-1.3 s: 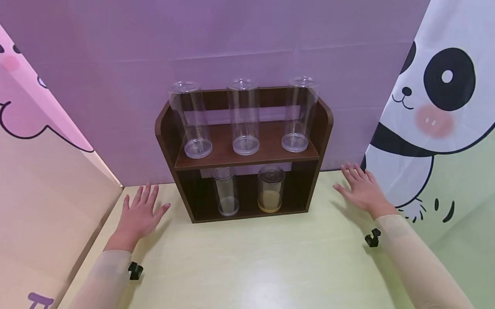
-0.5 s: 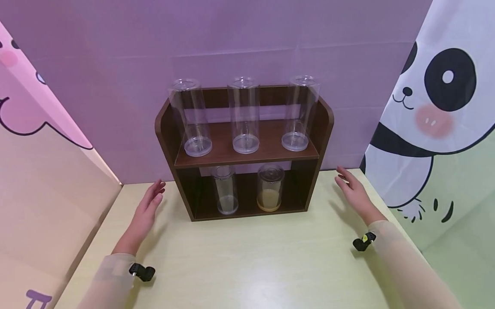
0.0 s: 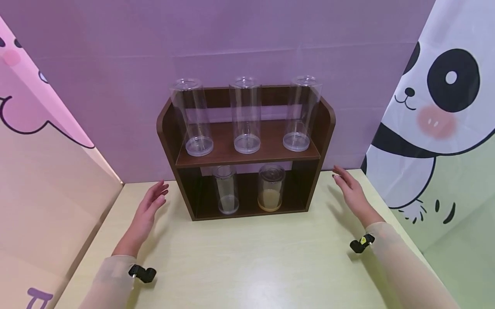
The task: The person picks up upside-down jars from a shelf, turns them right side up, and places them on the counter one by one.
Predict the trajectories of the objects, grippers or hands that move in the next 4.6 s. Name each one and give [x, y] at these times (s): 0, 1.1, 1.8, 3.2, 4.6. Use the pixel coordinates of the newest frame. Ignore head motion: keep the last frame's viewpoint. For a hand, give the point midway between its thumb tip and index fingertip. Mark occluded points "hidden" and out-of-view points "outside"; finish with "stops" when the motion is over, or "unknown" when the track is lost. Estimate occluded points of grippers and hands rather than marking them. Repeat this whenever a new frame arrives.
clear jar with translucent lid: [227, 190] [227, 190] [227, 190] [226, 189] [234, 201]
left hand: [161, 188] [173, 209] [185, 213] [218, 197] [228, 210]
right hand: [326, 171] [305, 182] [302, 184] stops

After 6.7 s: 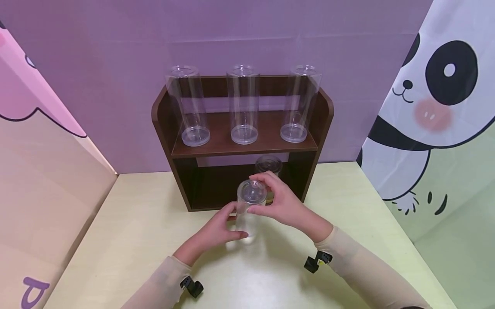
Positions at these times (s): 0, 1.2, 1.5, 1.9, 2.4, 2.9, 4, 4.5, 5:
clear jar with translucent lid: [249, 211] [252, 202] [250, 204] [250, 204] [250, 205] [245, 202] [243, 209] [244, 210] [225, 207]
left hand: [241, 218] [229, 214] [224, 211] [220, 207] [218, 203] [215, 194] [233, 188] [236, 190] [217, 187]
right hand: [242, 194] [264, 191] [269, 197] [270, 202] [270, 203] [264, 211] [246, 221] [243, 221] [250, 218]

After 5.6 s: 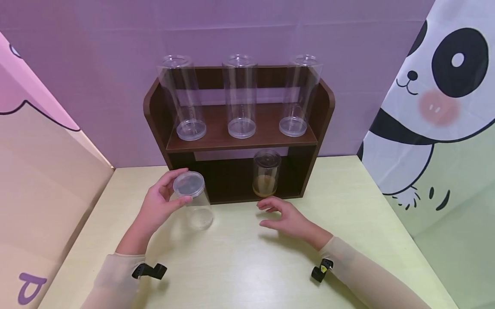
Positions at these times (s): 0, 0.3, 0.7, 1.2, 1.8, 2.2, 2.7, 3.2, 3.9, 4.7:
left hand: [185, 183] [179, 182] [179, 183] [179, 184] [177, 183] [175, 182] [161, 163] [162, 154] stops
right hand: [252, 213] [252, 213] [252, 214] [252, 215] [251, 217] [251, 217] [252, 216] [254, 216] [263, 203] [261, 182]

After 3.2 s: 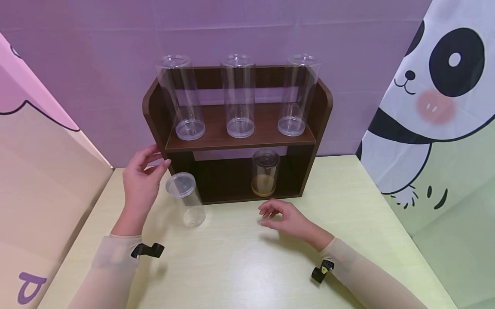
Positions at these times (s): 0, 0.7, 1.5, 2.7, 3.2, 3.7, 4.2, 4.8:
clear jar with tan lid: [265, 173] [265, 173] [265, 173] [265, 179] [259, 189] [258, 193] [254, 198] [250, 202]
left hand: [161, 153] [161, 153] [161, 153] [161, 154] [161, 154] [159, 154] [205, 173] [240, 189]
right hand: [253, 216] [261, 202] [261, 181] [259, 187] [255, 199] [255, 206] [251, 209] [247, 212]

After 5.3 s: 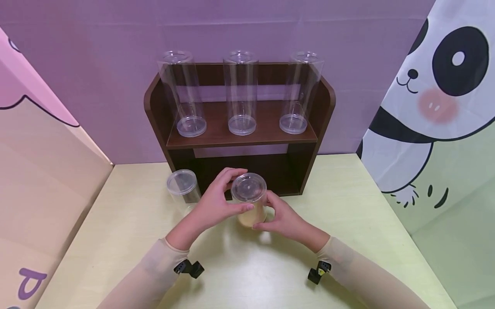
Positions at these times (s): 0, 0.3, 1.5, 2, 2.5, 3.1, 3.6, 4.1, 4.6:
clear jar with tan lid: [250, 201] [249, 199] [264, 193] [261, 193] [260, 193] [262, 192] [258, 195] [255, 198] [255, 198]
left hand: [243, 188] [241, 187] [231, 196] [229, 198] [229, 199] [234, 203] [238, 208] [244, 216] [243, 215]
right hand: [246, 210] [247, 208] [273, 188] [273, 186] [276, 187] [275, 180] [263, 179] [253, 181] [251, 181]

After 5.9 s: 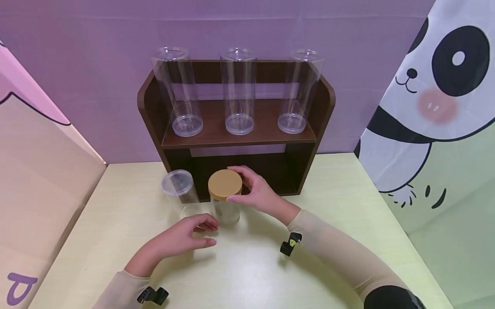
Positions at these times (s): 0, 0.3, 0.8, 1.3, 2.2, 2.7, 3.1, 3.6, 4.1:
clear jar with tan lid: [226, 198] [220, 197] [215, 199] stops
right hand: [222, 182] [215, 182] [211, 184] [209, 186] [214, 187] [242, 183] [278, 174] [301, 163] [301, 157]

